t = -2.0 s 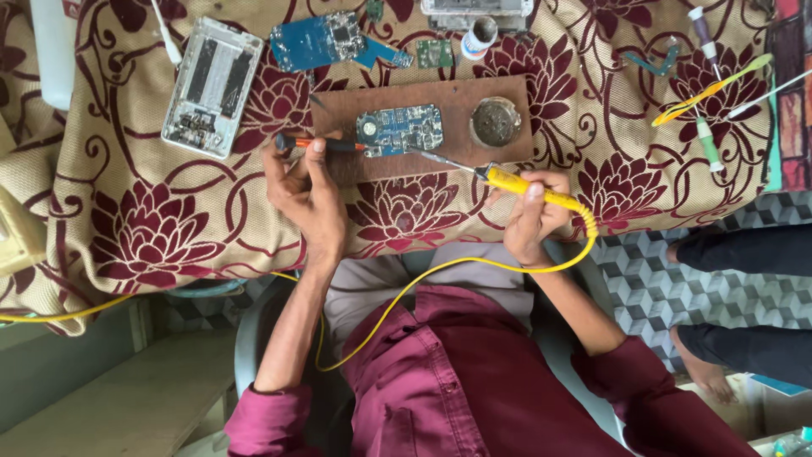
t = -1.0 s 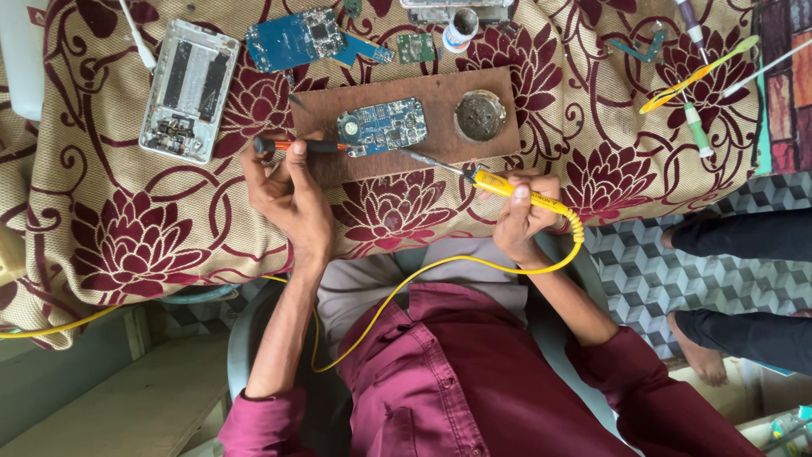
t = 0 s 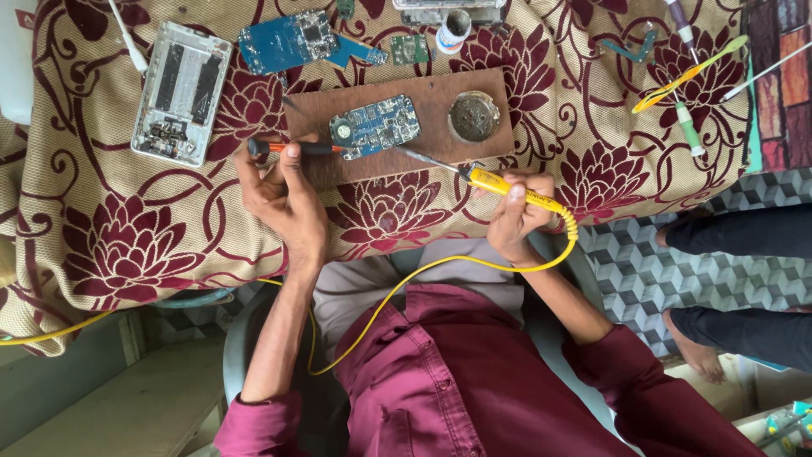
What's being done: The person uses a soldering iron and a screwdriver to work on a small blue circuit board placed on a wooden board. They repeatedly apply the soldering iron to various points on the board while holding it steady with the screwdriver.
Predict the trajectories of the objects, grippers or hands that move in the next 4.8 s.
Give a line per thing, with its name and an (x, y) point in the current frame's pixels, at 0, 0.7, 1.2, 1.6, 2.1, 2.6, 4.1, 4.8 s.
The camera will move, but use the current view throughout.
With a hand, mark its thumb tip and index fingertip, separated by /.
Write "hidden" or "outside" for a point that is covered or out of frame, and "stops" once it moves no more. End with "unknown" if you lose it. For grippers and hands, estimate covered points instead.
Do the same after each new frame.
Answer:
yellow soldering iron: (488, 182) (491, 182) (490, 175) (488, 182) (499, 180) (499, 179) (503, 166) (496, 140)
right hand: (518, 183)/(517, 180) (520, 189)/(520, 184) (518, 186)/(516, 183) (516, 191)/(518, 191) (530, 187)/(526, 186) (528, 186)/(523, 184) (538, 169)/(529, 166) (530, 123)/(528, 132)

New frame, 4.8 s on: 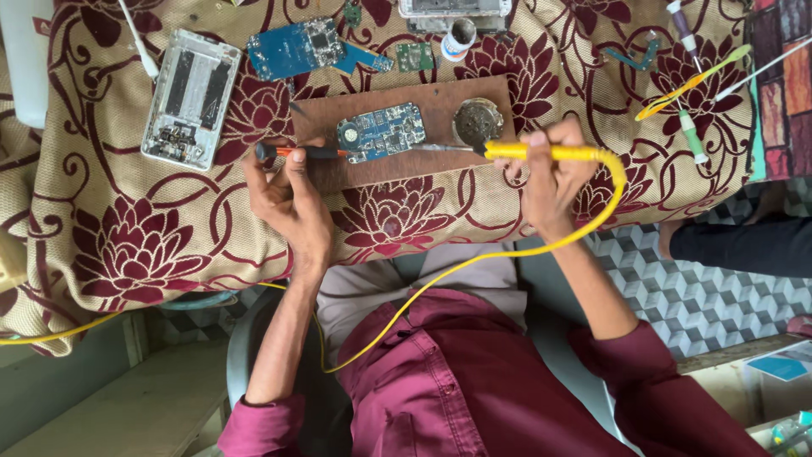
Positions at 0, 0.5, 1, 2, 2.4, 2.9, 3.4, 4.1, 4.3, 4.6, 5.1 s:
yellow soldering iron: (504, 151) (486, 102) (520, 122) (515, 146) (515, 149) (520, 158) stops
right hand: (537, 135)/(535, 144) (501, 60)/(517, 86) (559, 80)/(556, 102) (552, 127)/(551, 140) (554, 129)/(549, 143) (566, 148)/(555, 150) (562, 148)/(552, 147) (561, 147)/(550, 151) (562, 146)/(548, 150) (563, 146)/(550, 150) (566, 143)/(556, 150)

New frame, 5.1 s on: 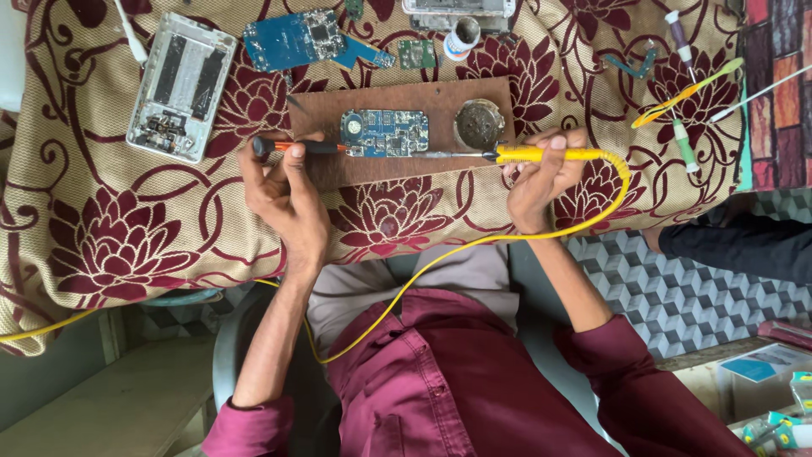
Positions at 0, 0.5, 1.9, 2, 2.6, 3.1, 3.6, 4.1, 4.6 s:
yellow soldering iron: (515, 154) (491, 119) (497, 168) (496, 169) (500, 167) (501, 164) (493, 165) (449, 167) (436, 167)
right hand: (561, 140)/(550, 147) (518, 85)/(521, 109) (520, 187)/(525, 169) (517, 192)/(524, 171) (524, 188)/(528, 170) (522, 189)/(528, 167) (508, 188)/(520, 171) (474, 183)/(483, 171) (455, 184)/(468, 168)

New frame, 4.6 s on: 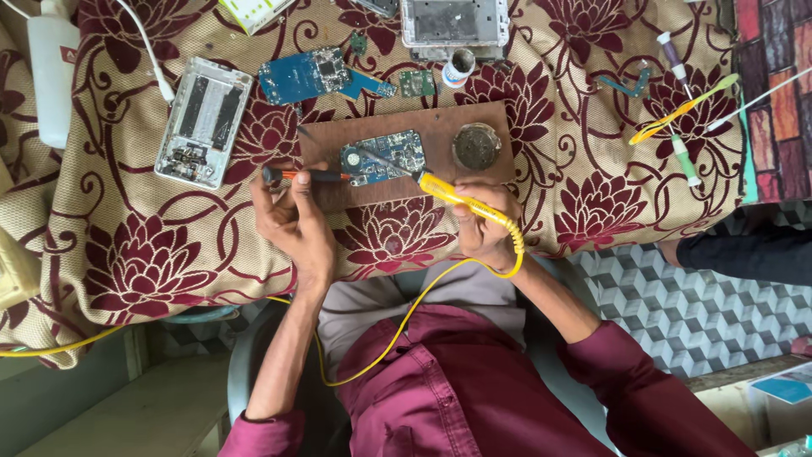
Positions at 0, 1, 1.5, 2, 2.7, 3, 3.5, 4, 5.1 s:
right hand: (456, 203)/(469, 188) (451, 210)/(465, 197) (456, 210)/(468, 198) (464, 207)/(478, 193) (465, 213)/(478, 195) (466, 208)/(478, 193) (469, 203)/(478, 187) (471, 202)/(479, 185) (478, 199)/(483, 187)

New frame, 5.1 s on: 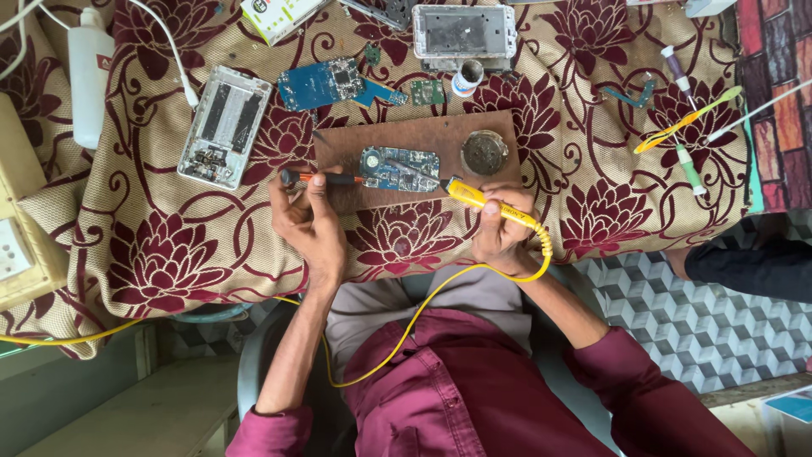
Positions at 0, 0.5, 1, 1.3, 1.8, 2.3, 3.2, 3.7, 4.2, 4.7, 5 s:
yellow soldering iron: (464, 193) (474, 184) (477, 182) (473, 179) (471, 180) (470, 181) (468, 178) (544, 183) (577, 175) (570, 170) (564, 176)
right hand: (488, 204)/(494, 193) (503, 189)/(501, 184) (504, 190)/(503, 183) (502, 187)/(500, 180) (498, 188)/(499, 179) (497, 191)/(496, 179) (493, 188)/(493, 177) (587, 186)/(569, 179) (623, 175)/(603, 174) (609, 163)/(597, 170) (602, 166)/(590, 173)

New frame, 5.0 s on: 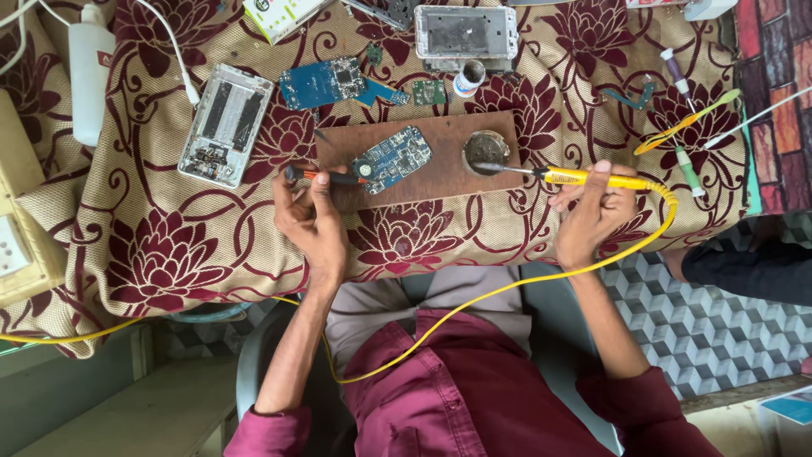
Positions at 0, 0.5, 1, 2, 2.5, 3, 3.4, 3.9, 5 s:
yellow soldering iron: (563, 176) (569, 169) (573, 171) (575, 164) (574, 157) (576, 173) (584, 168) (560, 178) (567, 177)
right hand: (602, 166)/(590, 173) (608, 161)/(597, 170) (611, 165)/(599, 174) (614, 155)/(600, 164) (611, 142)/(599, 156) (616, 157)/(604, 170) (627, 161)/(611, 168) (597, 169)/(588, 179) (611, 175)/(595, 179)

